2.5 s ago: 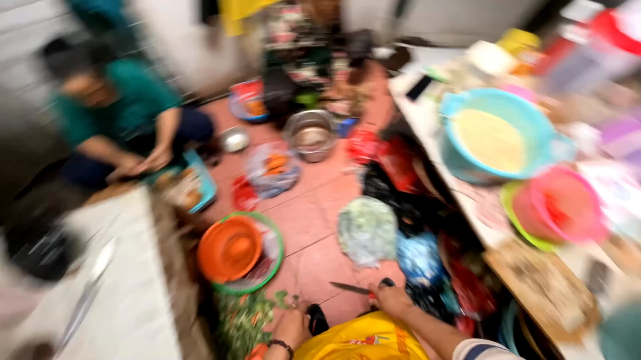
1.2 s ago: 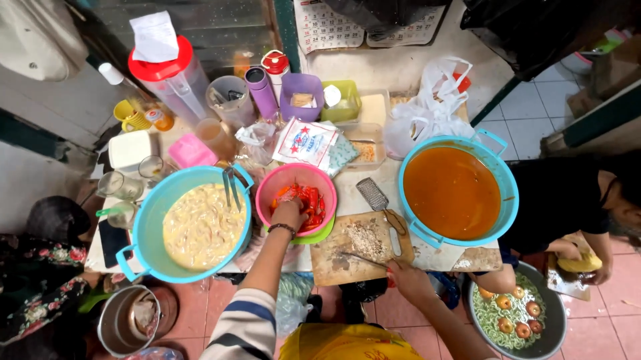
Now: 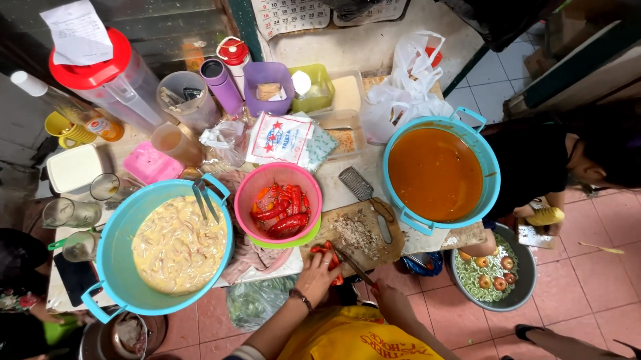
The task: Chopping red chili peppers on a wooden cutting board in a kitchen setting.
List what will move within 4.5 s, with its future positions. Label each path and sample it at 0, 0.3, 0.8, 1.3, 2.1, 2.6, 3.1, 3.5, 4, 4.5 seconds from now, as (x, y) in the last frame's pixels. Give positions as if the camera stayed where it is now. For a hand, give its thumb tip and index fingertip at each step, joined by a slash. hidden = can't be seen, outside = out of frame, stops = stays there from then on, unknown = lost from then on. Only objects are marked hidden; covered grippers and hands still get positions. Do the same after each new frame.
kitchen knife with red handle: (355, 267) (361, 262) (375, 252) (351, 267) (356, 260) (357, 266) (358, 263) stops
handful of red chili peppers: (332, 260) (341, 266) (332, 255) (336, 256) (341, 257) stops
left hand: (325, 278)/(342, 263) (340, 267)/(340, 259) (337, 263)/(326, 248) (334, 256)/(331, 247) (343, 257)/(345, 250) (342, 255)/(341, 250) (341, 255)/(341, 251) (341, 256)/(343, 252) (340, 257)/(341, 252) (344, 259)/(342, 257)
right hand: (374, 292)/(378, 291) (378, 283)/(385, 277) (374, 278)/(382, 275) (363, 296)/(368, 288) (364, 291)/(373, 268) (376, 294)/(376, 281) (372, 291)/(373, 276) (372, 290)/(373, 279) (374, 289)/(373, 279) (368, 287)/(369, 280)

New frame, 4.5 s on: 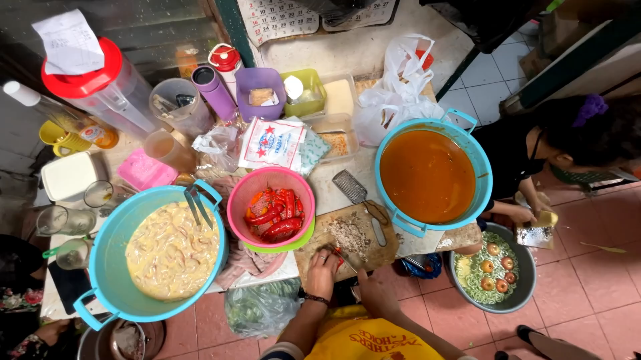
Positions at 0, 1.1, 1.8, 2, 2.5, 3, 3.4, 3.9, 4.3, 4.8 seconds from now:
right hand: (363, 288)/(364, 281) (357, 288)/(361, 277) (361, 286)/(366, 274) (363, 293)/(368, 283) (364, 291)/(365, 282) (352, 277)/(350, 269) (361, 284)/(364, 271) (352, 285)/(357, 266) (352, 290)/(356, 283) (352, 298)/(356, 293)

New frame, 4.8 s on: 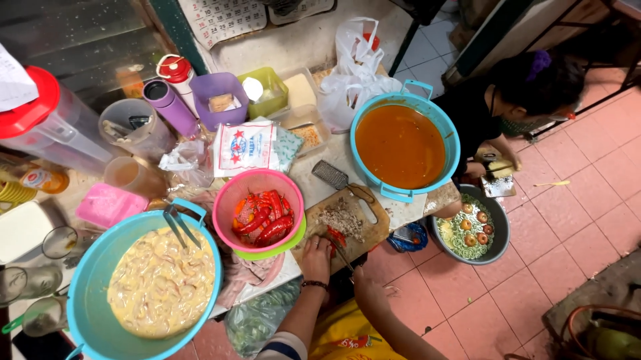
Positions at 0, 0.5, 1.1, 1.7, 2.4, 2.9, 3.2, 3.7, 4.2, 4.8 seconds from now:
right hand: (357, 284)/(360, 278) (346, 270)/(348, 260) (353, 274)/(354, 268) (355, 267)/(357, 259) (356, 276)/(358, 265) (349, 268)/(351, 253) (353, 269)/(356, 263) (356, 283)/(358, 271) (348, 270)/(351, 265) (350, 271)/(352, 267)

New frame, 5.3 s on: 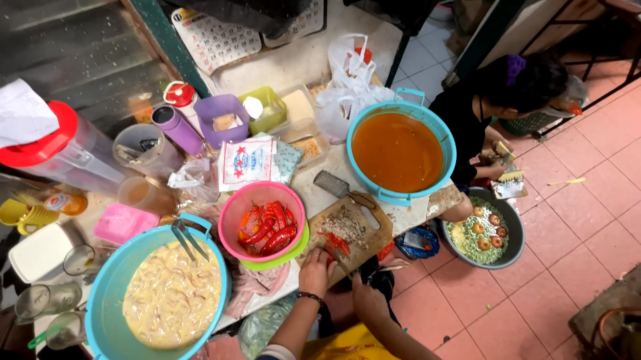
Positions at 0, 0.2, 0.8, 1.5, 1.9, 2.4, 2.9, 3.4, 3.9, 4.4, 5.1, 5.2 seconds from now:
kitchen knife with red handle: (345, 268) (343, 254) (336, 255) (340, 263) (343, 270) (333, 254) (337, 256) (339, 264) (339, 258) (340, 265) (340, 263) (342, 268)
left hand: (334, 263)/(326, 256) (329, 266)/(326, 253) (324, 261)/(325, 255) (322, 261)/(325, 257) (323, 260)/(324, 255) (322, 258)/(324, 254) (320, 258)/(323, 252) (323, 257)/(323, 254) (324, 266)/(325, 258) stops
right hand: (358, 288)/(359, 277) (350, 274)/(357, 267) (348, 277)/(349, 268) (351, 284)/(352, 271) (354, 303)/(356, 287) (343, 274)/(345, 266) (348, 282)/(349, 275) (355, 293)/(353, 279) (348, 279)/(354, 270) (354, 286)/(355, 283) (352, 281)/(354, 273) (355, 288)/(356, 281)

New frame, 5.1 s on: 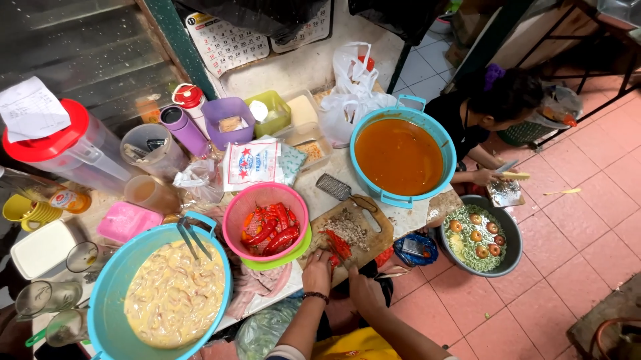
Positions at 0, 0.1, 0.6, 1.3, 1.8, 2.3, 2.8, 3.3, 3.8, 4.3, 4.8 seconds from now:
kitchen knife with red handle: (345, 262) (347, 267) (340, 257) (342, 262) (340, 261) (340, 257) (337, 255) (333, 255) (337, 261) (346, 263) (346, 271)
right hand: (356, 280)/(358, 272) (359, 287)/(360, 281) (354, 278)/(355, 264) (353, 286)/(355, 279) (353, 280)/(355, 274) (353, 277)/(354, 271) (348, 275)/(350, 272) (346, 274)/(348, 269) (352, 282)/(353, 268) (356, 284)/(360, 275) (355, 291)/(362, 289)

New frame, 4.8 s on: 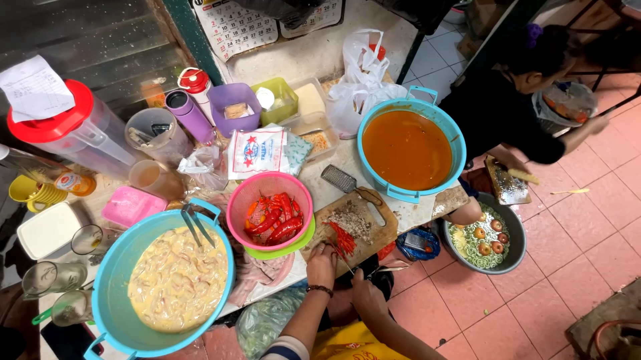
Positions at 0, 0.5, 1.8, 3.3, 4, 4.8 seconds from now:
right hand: (355, 282)/(361, 280) (355, 286)/(362, 282) (356, 282)/(360, 279) (354, 287)/(359, 285) (358, 297)/(360, 293) (351, 288)/(357, 282)

